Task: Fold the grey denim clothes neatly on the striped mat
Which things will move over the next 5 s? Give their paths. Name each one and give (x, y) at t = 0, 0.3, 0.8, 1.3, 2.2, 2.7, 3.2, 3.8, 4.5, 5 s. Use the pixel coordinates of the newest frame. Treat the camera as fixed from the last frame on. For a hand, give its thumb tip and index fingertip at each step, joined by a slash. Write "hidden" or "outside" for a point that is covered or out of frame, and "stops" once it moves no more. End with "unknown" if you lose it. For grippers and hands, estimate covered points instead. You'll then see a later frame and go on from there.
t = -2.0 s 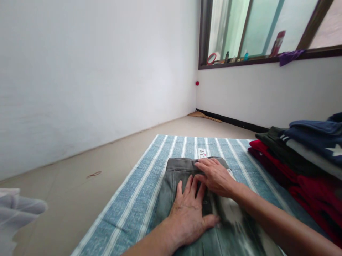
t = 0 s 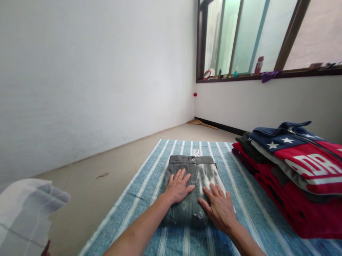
grey denim jacket: (193, 191) (193, 191) (196, 191) (196, 190) (188, 209) (198, 218) (198, 230) (201, 234) (203, 234) (203, 249)
left hand: (194, 186)/(190, 175) (187, 182)/(185, 175) (171, 181)/(169, 184) (175, 177)/(177, 180) unknown
right hand: (200, 199)/(203, 188) (202, 199)/(205, 189) (192, 221)/(185, 207) (187, 206)/(180, 191) (174, 233)/(166, 211) unknown

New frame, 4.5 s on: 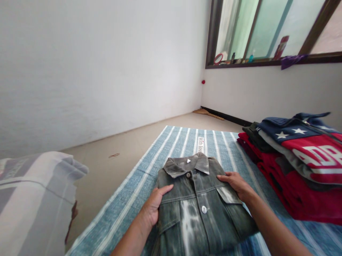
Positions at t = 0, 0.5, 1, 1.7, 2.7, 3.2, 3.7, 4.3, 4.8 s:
grey denim jacket: (201, 205) (200, 215) (199, 213) (197, 211) (198, 217) (197, 218) (196, 216) (194, 208) (195, 204)
left hand: (175, 186)/(175, 187) (177, 192)/(174, 189) (168, 188)/(163, 179) (191, 208)/(197, 203) (194, 210)/(198, 209) (202, 219)/(199, 206) (202, 220)/(200, 205) (198, 216)/(197, 198) (198, 212)/(196, 195)
right hand: (216, 176)/(217, 178) (222, 194)/(224, 197) (223, 192)/(224, 198) (202, 182)/(197, 180) (199, 183)/(196, 183) (199, 182)/(196, 182) (199, 183)/(197, 178) (195, 183)/(195, 184) (195, 183)/(194, 183)

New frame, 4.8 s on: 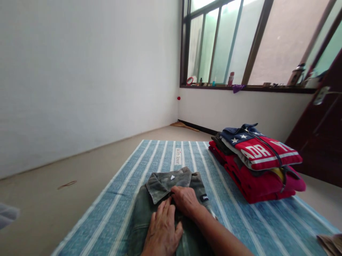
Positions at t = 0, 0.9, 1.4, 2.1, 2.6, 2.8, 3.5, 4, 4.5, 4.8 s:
grey denim jacket: (175, 216) (178, 229) stops
left hand: (177, 224)/(176, 207) (182, 228)/(177, 211) (183, 228)/(177, 209) (184, 247)/(178, 220) (184, 246)/(178, 221) (185, 247)/(178, 222) (186, 247)/(179, 223) (185, 248)/(177, 223) (178, 225)/(181, 207) (178, 220)/(179, 206)
right hand: (174, 195)/(174, 195) (176, 198)/(175, 200) (180, 204)/(178, 206) (184, 219)/(183, 222) (183, 220)/(181, 224) (183, 219)/(182, 225) (184, 222)/(180, 223) (184, 221)/(181, 225) stops

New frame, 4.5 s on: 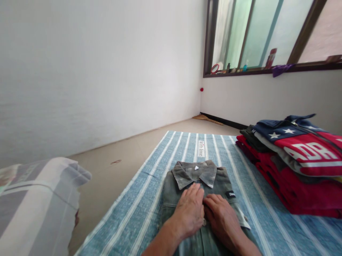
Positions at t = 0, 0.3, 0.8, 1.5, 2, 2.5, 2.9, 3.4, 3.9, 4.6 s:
left hand: (201, 209)/(204, 194) (201, 205)/(202, 193) (203, 207)/(203, 194) (202, 204)/(202, 192) (202, 204)/(202, 192) (202, 203)/(203, 192) (201, 203)/(202, 192) (202, 204)/(202, 192) (202, 204)/(202, 192) (201, 202)/(201, 187)
right hand: (207, 207)/(203, 211) (206, 206)/(203, 211) (207, 208)/(204, 212) (248, 214)/(245, 209) (247, 215)/(243, 210) (248, 216)/(243, 214) (249, 216)/(243, 214) (249, 217)/(243, 213) (248, 217)/(243, 214) (246, 214)/(240, 212)

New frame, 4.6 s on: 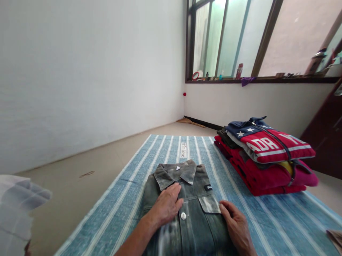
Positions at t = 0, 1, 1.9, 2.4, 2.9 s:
left hand: (182, 202)/(182, 188) (182, 196)/(181, 186) (183, 193)/(183, 188) (173, 174)/(175, 172) (172, 172)/(172, 172)

